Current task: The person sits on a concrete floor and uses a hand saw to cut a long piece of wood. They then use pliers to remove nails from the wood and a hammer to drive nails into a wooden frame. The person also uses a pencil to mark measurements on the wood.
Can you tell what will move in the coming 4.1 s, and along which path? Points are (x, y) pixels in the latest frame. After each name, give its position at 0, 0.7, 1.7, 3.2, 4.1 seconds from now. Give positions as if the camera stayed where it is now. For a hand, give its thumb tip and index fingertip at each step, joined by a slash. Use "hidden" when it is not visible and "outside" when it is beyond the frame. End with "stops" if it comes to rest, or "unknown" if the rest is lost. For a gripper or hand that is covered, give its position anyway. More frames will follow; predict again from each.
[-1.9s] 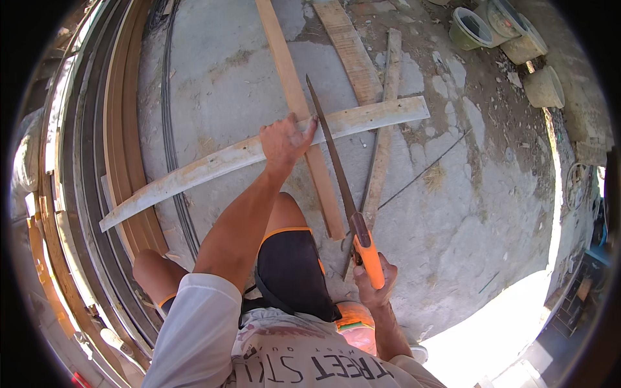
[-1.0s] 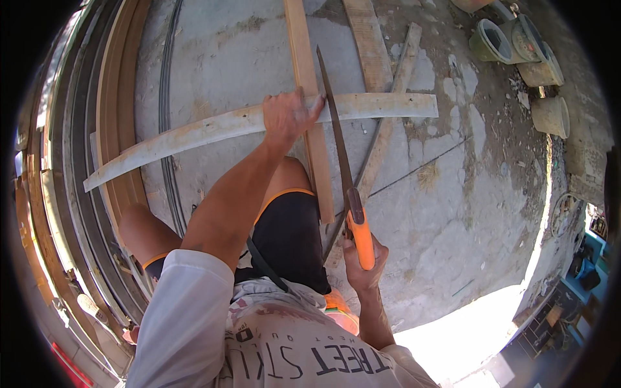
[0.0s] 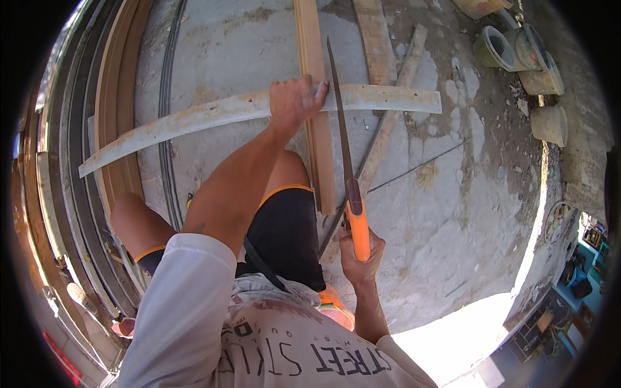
hand saw with orange handle: (348, 172) (355, 209) (350, 185) (349, 157) (352, 186)
right hand: (345, 235)/(344, 228) (353, 271)/(352, 272) (349, 250)/(347, 242) (345, 220)/(343, 213) (349, 254)/(349, 241)

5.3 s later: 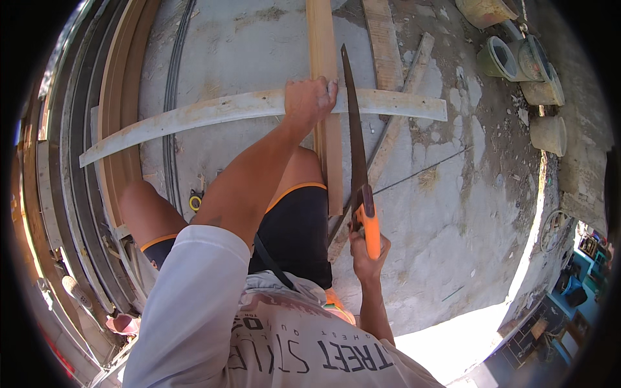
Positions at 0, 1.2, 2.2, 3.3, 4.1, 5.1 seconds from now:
hand saw with orange handle: (359, 173) (365, 202) (364, 170) (348, 181) (389, 246) (407, 238)
long white-painted wooden plank: (260, 104) (263, 105) (271, 103) (247, 106) (210, 108) (285, 89)
left hand: (335, 80)/(322, 90) (336, 83)/(324, 93) (340, 83)/(327, 94) (327, 83)/(312, 89) (337, 83)/(324, 83) (297, 109)/(308, 75)
right hand: (354, 238)/(352, 235) (362, 264)/(359, 254) (362, 235)/(360, 236) (345, 239)/(347, 245) (361, 282)/(364, 276) (372, 281)/(374, 277)

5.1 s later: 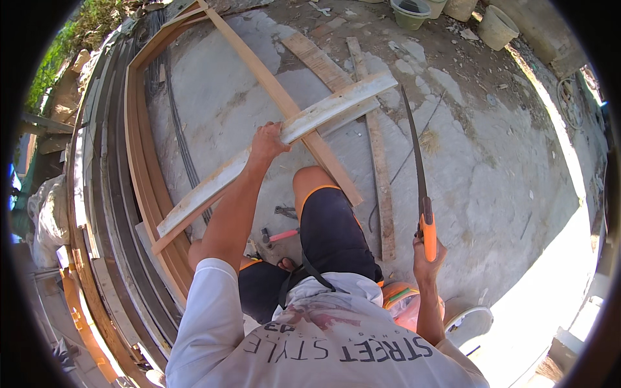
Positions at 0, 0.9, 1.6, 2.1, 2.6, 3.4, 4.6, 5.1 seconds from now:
hand saw with orange handle: (422, 187) (364, 174) (363, 171) (361, 173) (355, 164) (349, 152) (377, 190) (377, 187)
long white-painted wooden plank: (272, 143) (272, 152) stops
left hand: (288, 152)/(281, 125) (303, 113)/(290, 128) (313, 116)/(296, 137) (311, 116)/(295, 137) (311, 116)/(297, 139) (312, 114)/(298, 139) (299, 119)/(297, 139) (300, 119)/(297, 139)
right hand: (418, 241)/(419, 239) (386, 228)/(389, 227) (384, 224)/(386, 223) (383, 225)/(385, 224) (380, 217)/(382, 216) (379, 206)/(382, 207) (400, 237)/(393, 228) (400, 236)/(394, 228)

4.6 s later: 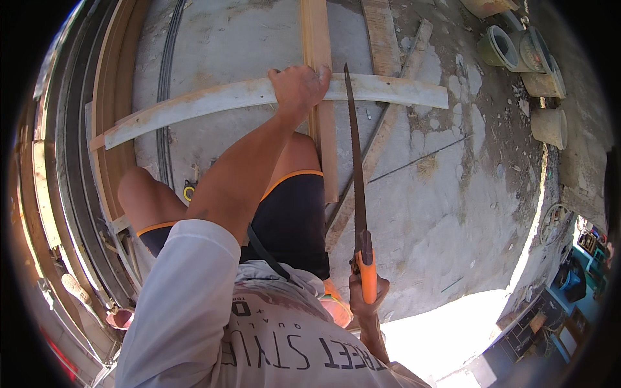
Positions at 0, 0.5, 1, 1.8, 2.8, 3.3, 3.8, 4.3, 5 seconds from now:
hand saw with orange handle: (360, 204) (360, 196) (359, 180) (357, 191) (360, 205) (360, 201) (362, 198) (363, 191) (358, 130)
right hand: (356, 265)/(355, 253) (356, 259)/(354, 248) (353, 244)/(353, 235) (353, 257)/(352, 247) (357, 261)/(355, 249) (358, 258)/(355, 250) (362, 256)/(359, 246) (363, 252)/(360, 244) (356, 201)/(357, 207)

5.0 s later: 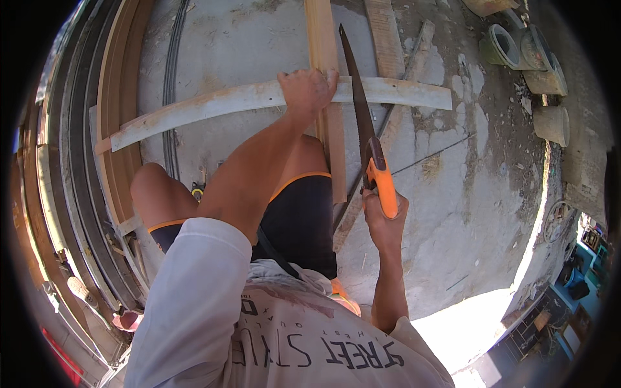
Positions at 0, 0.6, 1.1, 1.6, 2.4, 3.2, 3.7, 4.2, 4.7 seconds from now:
hand saw with orange handle: (367, 136) (365, 177) (368, 179) (359, 140) (387, 245) (399, 231) (394, 199) (365, 177) (361, 176)
long white-painted wooden plank: (278, 93) (281, 94) (281, 96) (233, 103) (224, 101) (269, 87) (334, 88) stops
left hand: (330, 72)/(314, 89) (332, 71)/(314, 87) (333, 74)/(316, 89) (331, 75)/(313, 90) (325, 72)/(307, 48) (227, 107)/(229, 78) (306, 101)/(311, 70) (299, 99)/(305, 70) (321, 95)/(306, 69)
right hand: (364, 206)/(365, 212) (361, 238)/(360, 229) (365, 244)/(364, 245) (362, 192)/(362, 197) (360, 292)/(358, 289) (368, 281)/(366, 277) (364, 262)/(366, 258) (352, 235)/(353, 236) (351, 235)/(352, 236)

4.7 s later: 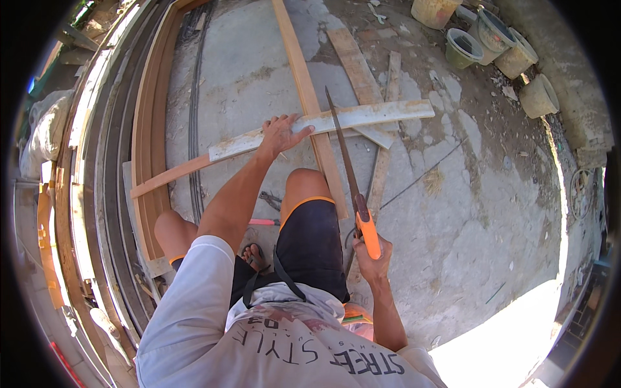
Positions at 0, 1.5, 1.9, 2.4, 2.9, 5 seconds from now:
hand saw with orange handle: (353, 186) (360, 190) (361, 191) (358, 174) (354, 155) (357, 185)
left hand: (312, 134)/(298, 116) (330, 114)/(311, 125) (329, 115)/(311, 126) (332, 116)/(314, 125) (331, 116)/(316, 124) (323, 113)/(313, 122)
right hand: (356, 242)/(358, 243) (366, 247)/(368, 248) (366, 249)/(366, 237) (365, 230)/(366, 231) (368, 214)/(365, 215) (365, 240)/(362, 232)

